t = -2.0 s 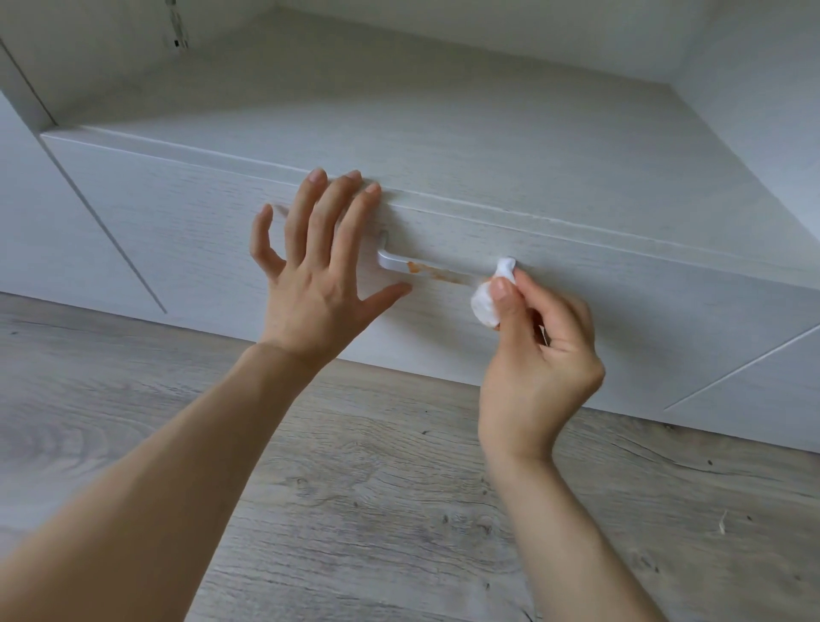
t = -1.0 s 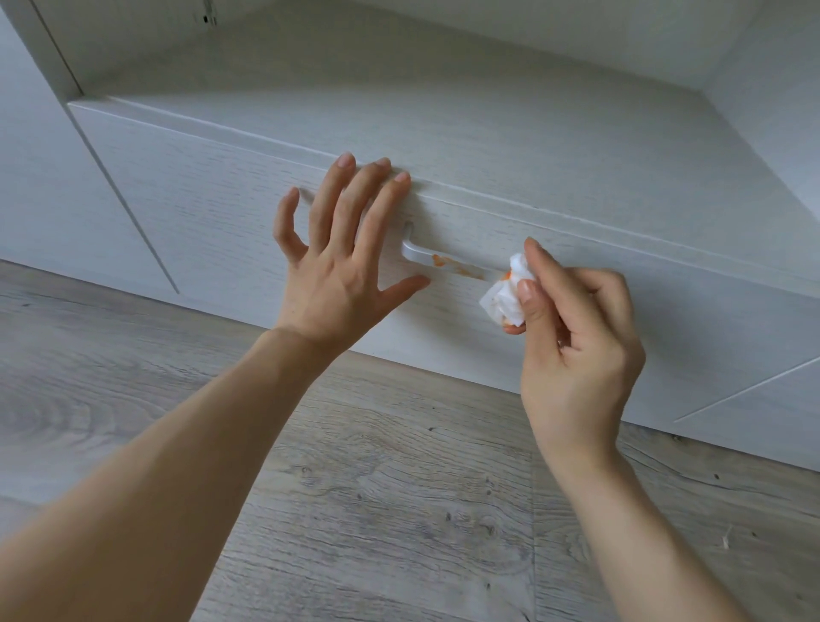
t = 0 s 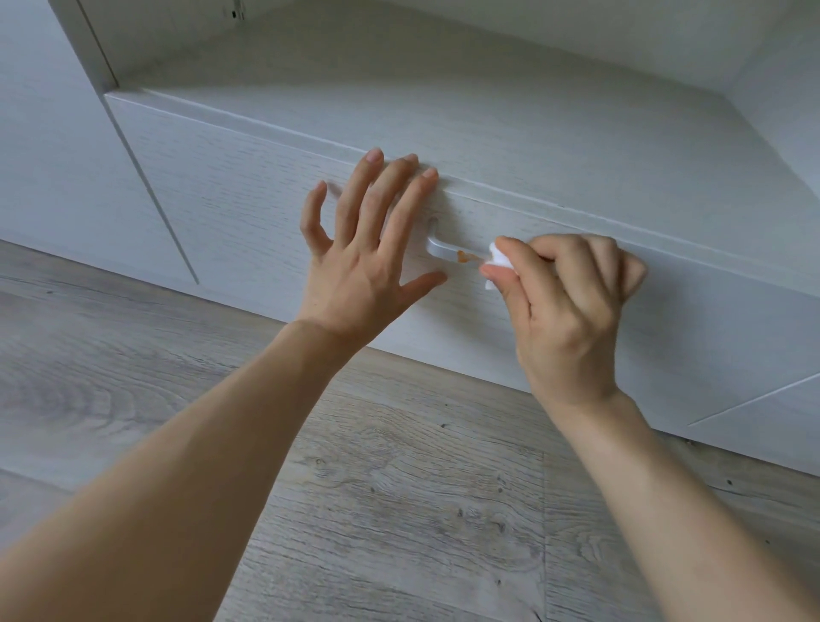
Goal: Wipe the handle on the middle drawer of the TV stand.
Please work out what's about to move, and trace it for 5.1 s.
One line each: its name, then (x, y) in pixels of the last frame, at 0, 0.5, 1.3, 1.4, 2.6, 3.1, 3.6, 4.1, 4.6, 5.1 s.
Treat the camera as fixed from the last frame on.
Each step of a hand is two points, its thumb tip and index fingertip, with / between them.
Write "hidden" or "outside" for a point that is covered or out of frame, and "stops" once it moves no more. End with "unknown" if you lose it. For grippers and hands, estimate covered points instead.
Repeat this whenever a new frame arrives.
crumpled white wet wipe: (497, 263) (506, 264) (483, 260) (489, 261) (478, 254) (443, 245) (464, 247) (438, 242) (444, 241) (542, 270)
left hand: (439, 261)/(412, 165) (434, 263)/(409, 165) (435, 263)/(410, 165) (436, 265)/(411, 167) (427, 265)/(414, 166) (423, 261)/(414, 164) (383, 260)/(362, 148) stops
right hand: (501, 250)/(509, 244) (516, 255)/(517, 245) (495, 254)/(490, 234) (497, 252)/(493, 244) (491, 258)/(493, 239) (459, 242)/(456, 226) (462, 243)/(466, 235) (423, 230)/(437, 230) (428, 220)/(445, 232) (550, 273)/(561, 259)

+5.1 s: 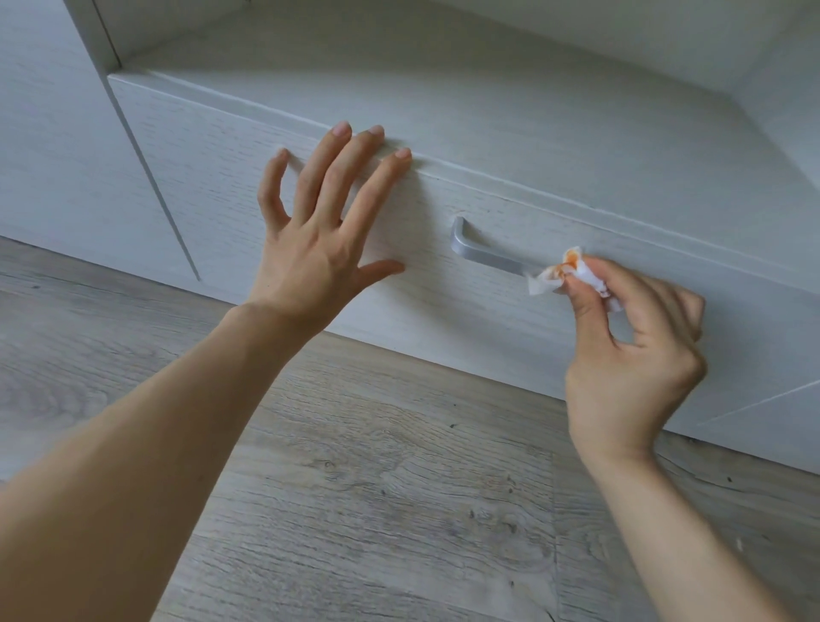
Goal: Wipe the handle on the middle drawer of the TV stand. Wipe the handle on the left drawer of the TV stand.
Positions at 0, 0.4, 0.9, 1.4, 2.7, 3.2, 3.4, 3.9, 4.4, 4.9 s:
crumpled white wet wipe: (573, 272) (589, 271) (598, 284) (479, 262) hidden hidden hidden hidden hidden outside
right hand: (582, 276)/(592, 261) (608, 271)/(614, 242) (581, 272)/(594, 252) (460, 254)/(476, 249) unknown

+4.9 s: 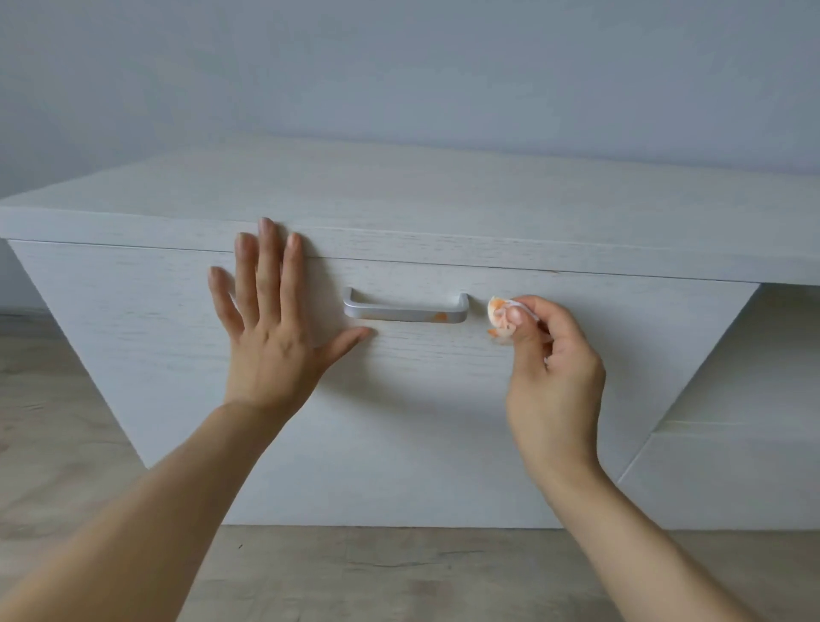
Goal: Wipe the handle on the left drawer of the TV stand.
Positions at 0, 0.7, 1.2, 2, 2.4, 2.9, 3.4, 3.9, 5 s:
crumpled white wet wipe: (504, 318) (479, 314) (479, 309) (468, 315) (473, 304) (478, 330) (459, 316) (486, 315) (459, 315)
left hand: (370, 321)/(285, 236) (368, 315)/(275, 244) stops
right hand: (517, 307)/(506, 306) (472, 317)/(485, 292) (475, 312)/(479, 304) (461, 315)/(472, 295) (474, 309)/(483, 285) (468, 324)/(481, 304) (464, 317)/(475, 290) (483, 317)/(486, 299) (459, 313)/(466, 302)

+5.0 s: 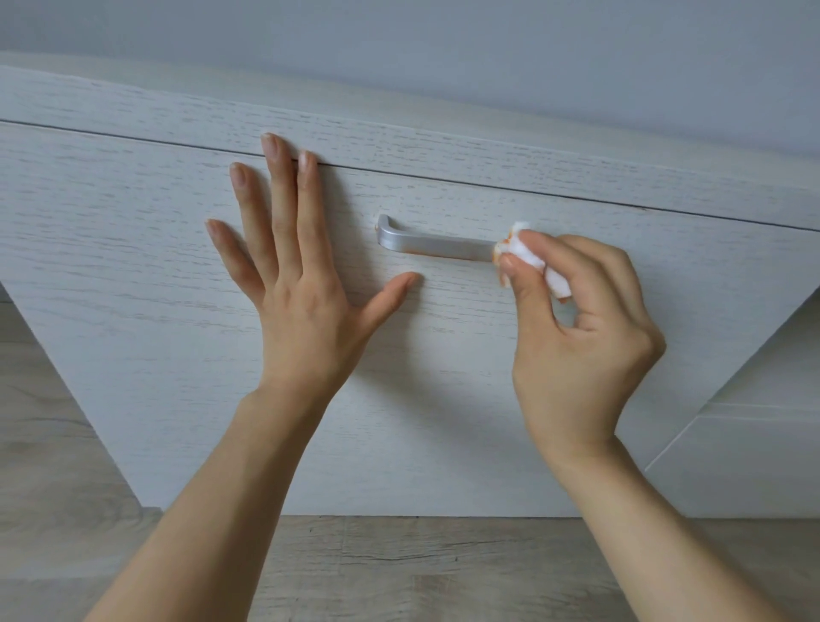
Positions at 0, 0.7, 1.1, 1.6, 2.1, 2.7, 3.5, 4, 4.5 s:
crumpled white wet wipe: (524, 257) (501, 254) (492, 251) (489, 252) (478, 250) (477, 244) (468, 245) (426, 233) (440, 237)
left hand: (414, 253)/(285, 159) (419, 255)/(289, 157) (414, 256)/(311, 170) (413, 254)/(315, 171) (413, 254)/(314, 169) (416, 256)/(321, 171) stops
right hand: (525, 253)/(535, 239) (504, 254)/(515, 235) (494, 248)/(503, 232) (493, 247)/(502, 231) (480, 249)/(488, 231) (478, 244)/(484, 228) (475, 247)/(481, 230) (440, 234)/(443, 217) (439, 231)/(439, 217)

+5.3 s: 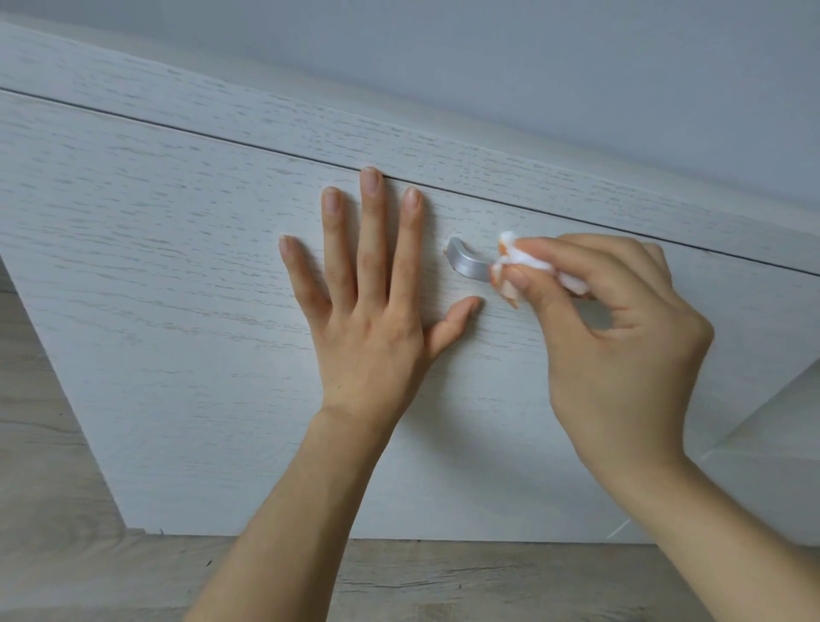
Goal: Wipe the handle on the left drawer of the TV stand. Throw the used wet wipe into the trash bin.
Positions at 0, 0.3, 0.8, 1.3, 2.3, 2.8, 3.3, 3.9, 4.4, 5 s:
crumpled white wet wipe: (516, 263) (488, 258) (450, 247) (477, 285) (487, 281) (474, 272) (473, 279) (634, 295) (607, 295) (634, 180)
left hand: (471, 280)/(393, 188) (473, 279)/(395, 187) (464, 269)/(396, 184) (473, 279)/(399, 185) (473, 284)/(399, 188) (472, 281)/(399, 191) (468, 281)/(398, 189) (464, 279)/(381, 187) (464, 287)/(385, 190) (455, 229)/(441, 84)
right hand: (515, 261)/(516, 243) (489, 254)/(489, 244) (441, 240)/(442, 228) (471, 275)/(477, 263) (511, 275)/(508, 247) (501, 257)/(497, 243) (488, 258)/(478, 245) (636, 277)/(645, 271) (614, 288)/(604, 274) (624, 176)/(620, 164)

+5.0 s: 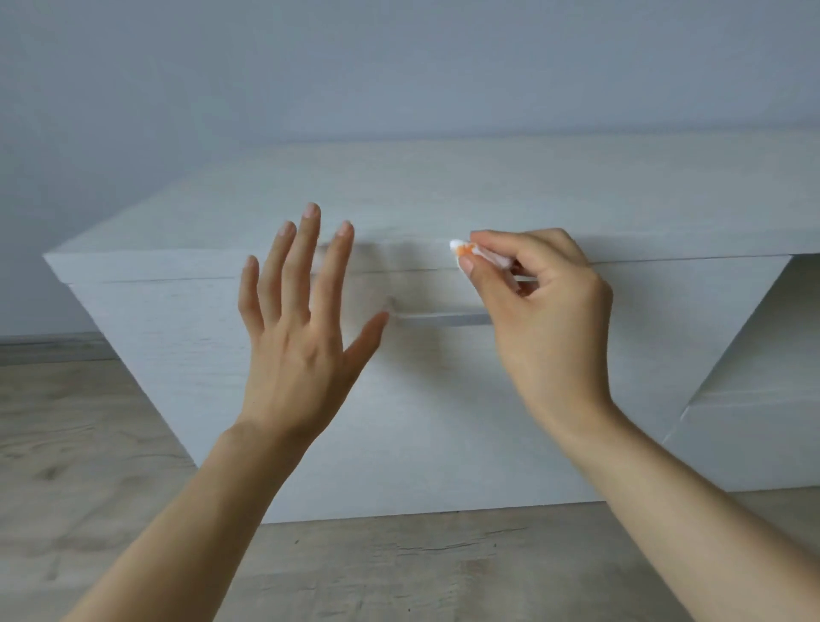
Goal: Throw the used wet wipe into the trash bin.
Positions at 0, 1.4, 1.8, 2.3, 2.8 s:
crumpled white wet wipe: (477, 253) hidden hidden hidden outside

